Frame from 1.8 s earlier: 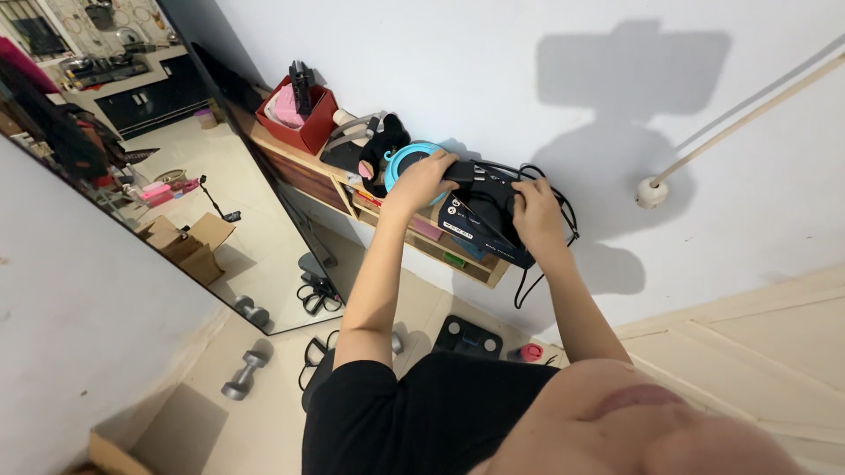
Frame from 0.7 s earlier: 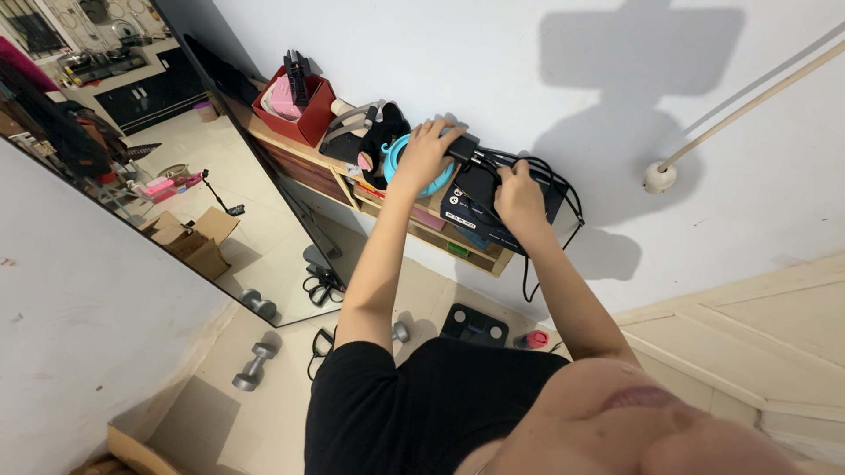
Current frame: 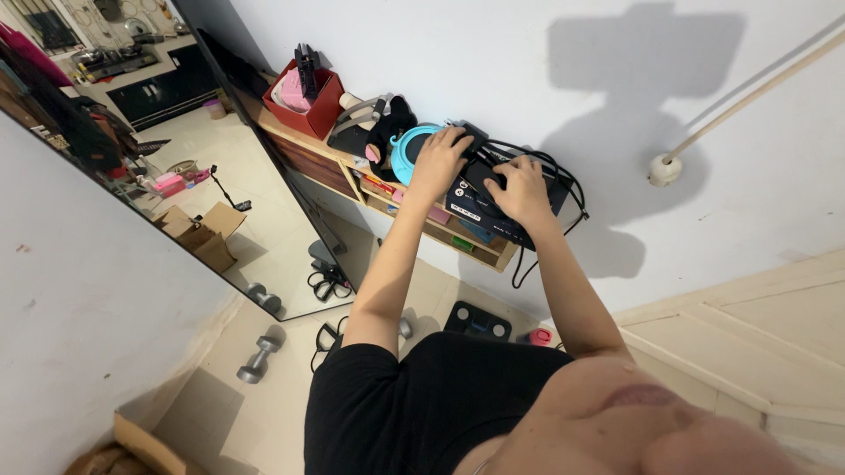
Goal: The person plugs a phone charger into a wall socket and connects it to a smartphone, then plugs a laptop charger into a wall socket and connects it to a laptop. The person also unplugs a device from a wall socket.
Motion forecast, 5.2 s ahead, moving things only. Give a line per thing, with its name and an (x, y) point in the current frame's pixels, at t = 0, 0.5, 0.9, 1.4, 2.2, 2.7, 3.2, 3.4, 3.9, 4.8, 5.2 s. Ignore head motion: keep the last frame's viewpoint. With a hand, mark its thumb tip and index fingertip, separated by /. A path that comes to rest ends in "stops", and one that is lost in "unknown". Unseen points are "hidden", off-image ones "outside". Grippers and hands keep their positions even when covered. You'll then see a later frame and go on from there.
black device with power adapter and cables: (485, 170) (487, 168) (503, 175) (517, 191) stops
left hand: (463, 162)/(470, 137) (467, 175)/(469, 148) (470, 180)/(463, 152) (475, 243)/(472, 218) (585, 315)/(595, 297) (701, 448)/(717, 431) outside outside outside outside outside
right hand: (488, 185)/(497, 172) (487, 180)/(494, 167) (503, 189)/(506, 175) (526, 255)/(531, 237) (627, 353)/(636, 332) outside outside outside outside outside outside

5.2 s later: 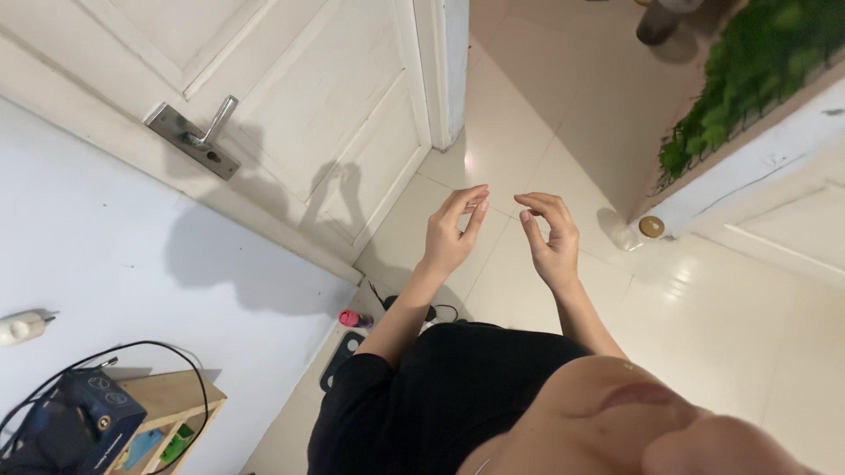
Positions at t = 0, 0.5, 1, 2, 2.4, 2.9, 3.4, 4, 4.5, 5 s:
white panel door with metal handle: (291, 99) (291, 99) (291, 99) (291, 99) (291, 99) (291, 99) (291, 99) (291, 99) (291, 99) (239, 43)
left hand: (485, 203)/(485, 188) (507, 145)/(504, 131) (558, 87)/(552, 76) (472, 74)/(461, 66) (411, 73)/(400, 68) (361, 79)/(347, 76) (329, 91)/(318, 92) (266, 75)/(255, 79) (236, 90)/(226, 99) (207, 102)/(223, 118)
right hand: (523, 212)/(519, 198) (550, 148)/(544, 136) (597, 81)/(589, 70) (513, 52)/(502, 48) (449, 44)/(438, 41) (398, 48)/(386, 45) (353, 53)/(341, 50) (277, 58)/(257, 49) (242, 75)/(222, 70) (217, 95)/(209, 103)

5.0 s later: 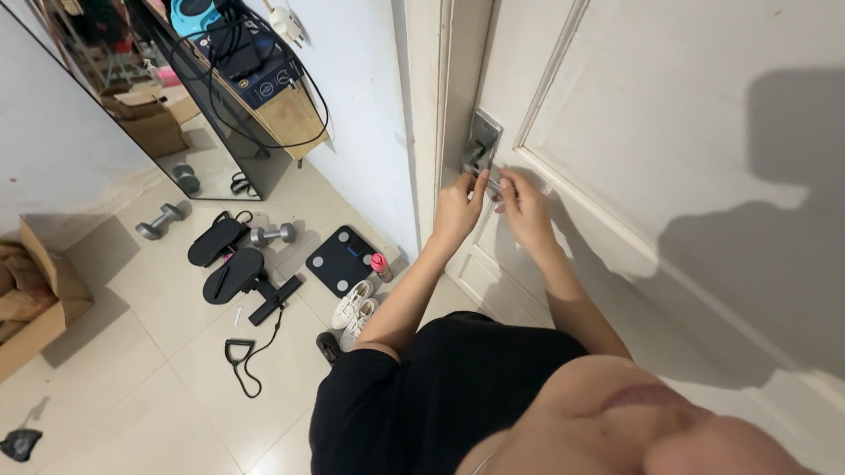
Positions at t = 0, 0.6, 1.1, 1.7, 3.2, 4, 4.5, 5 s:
white panel door with metal handle: (640, 205) (634, 198) (633, 196) (628, 196) (668, 165) (753, 125) (796, 110) (832, 91)
left hand: (486, 173)/(477, 186) (483, 172)/(472, 187) (483, 180)/(471, 182) (482, 181)/(470, 177) (547, 115)/(551, 102) (618, 66)/(627, 62) (661, 49)/(668, 48) (706, 35)/(714, 32)
right hand: (502, 183)/(500, 172) (488, 181)/(492, 190) (487, 191)/(487, 195) (483, 193)/(482, 191) (551, 115)/(554, 123) (623, 69)/(623, 82) (667, 51)/(665, 63) (712, 37)/(708, 47)

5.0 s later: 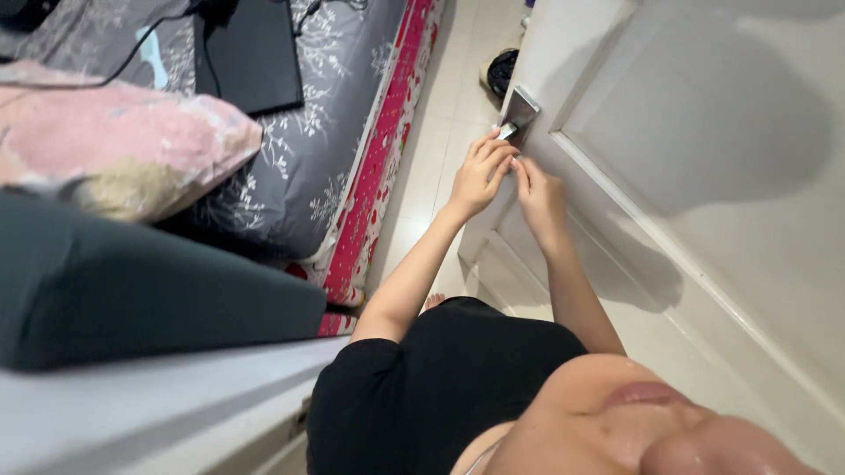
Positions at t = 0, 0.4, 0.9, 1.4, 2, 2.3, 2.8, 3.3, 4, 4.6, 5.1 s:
white panel door with metal handle: (667, 205) (667, 176) (667, 154) (686, 120) (707, 108) (714, 102) (707, 73) (682, 73) (650, 59) (611, 54) (568, 76)
left hand: (508, 161)/(514, 152) (537, 130)/(541, 124) (559, 97)/(557, 49) (580, 69)/(595, 20) (623, 37)/(635, 17) (630, 31)/(643, 24) outside/(656, 28) (643, 39)/(648, 52) (624, 35)/(614, 50) (585, 46)/(571, 54) (543, 60)/(529, 71)
right hand: (515, 163)/(518, 168) (542, 132)/(544, 136) (564, 109)/(567, 113) (574, 75)/(580, 77) (592, 55)/(599, 58) (595, 48)/(603, 52) (600, 27)/(604, 43) (589, 22)/(592, 40) (561, 32)/(564, 52) (523, 39)/(532, 54) (482, 65)/(492, 83)

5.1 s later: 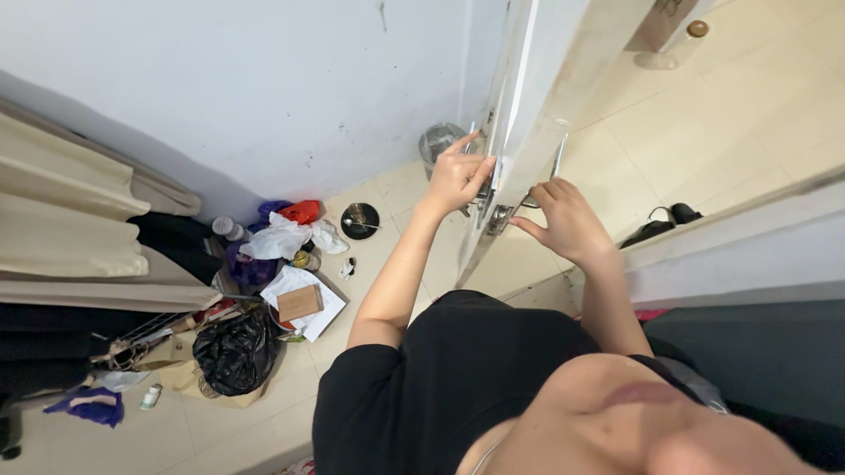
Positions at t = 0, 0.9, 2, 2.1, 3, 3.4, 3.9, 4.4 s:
white panel door with metal handle: (515, 112) (603, 99) (647, 83) (649, 81) (674, 32) (682, 17) (688, 14) (691, 11)
left hand: (490, 156)/(482, 179) (594, 176)/(578, 189) (662, 166)/(664, 163) (665, 166)/(671, 163) (729, 147)/(747, 136) (748, 142)/(765, 133) (755, 141)/(774, 131) (763, 137)/(783, 126)
right hand: (512, 222)/(529, 196) (566, 235)/(575, 212) (660, 188)/(664, 175) (669, 186)/(670, 172) (742, 166)/(748, 146) (763, 153)/(767, 139) (771, 147)/(774, 134) (783, 140)/(786, 127)

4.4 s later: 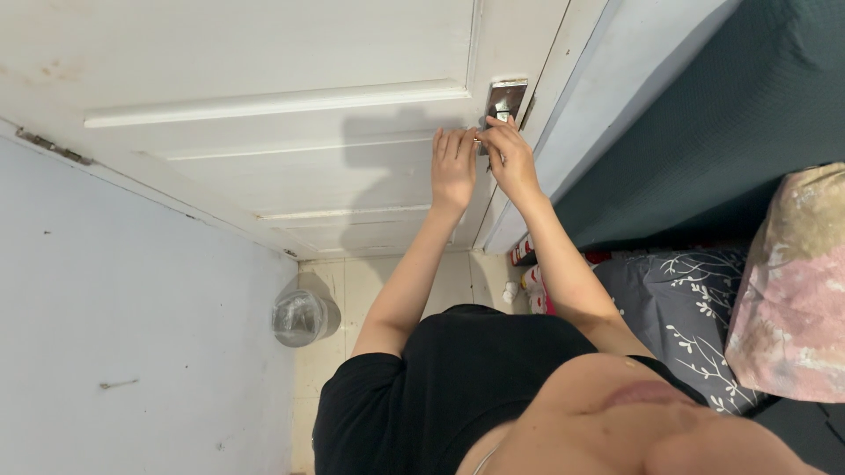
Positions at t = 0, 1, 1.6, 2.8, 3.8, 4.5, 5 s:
white panel door with metal handle: (317, 121) outside stops
left hand: (474, 146)/(473, 129) (522, 165)/(522, 143) (630, 214)/(640, 191) (840, 409)/outside outside outside outside
right hand: (488, 141)/(479, 135) (525, 170)/(526, 152) (630, 229)/(640, 212) outside outside outside outside

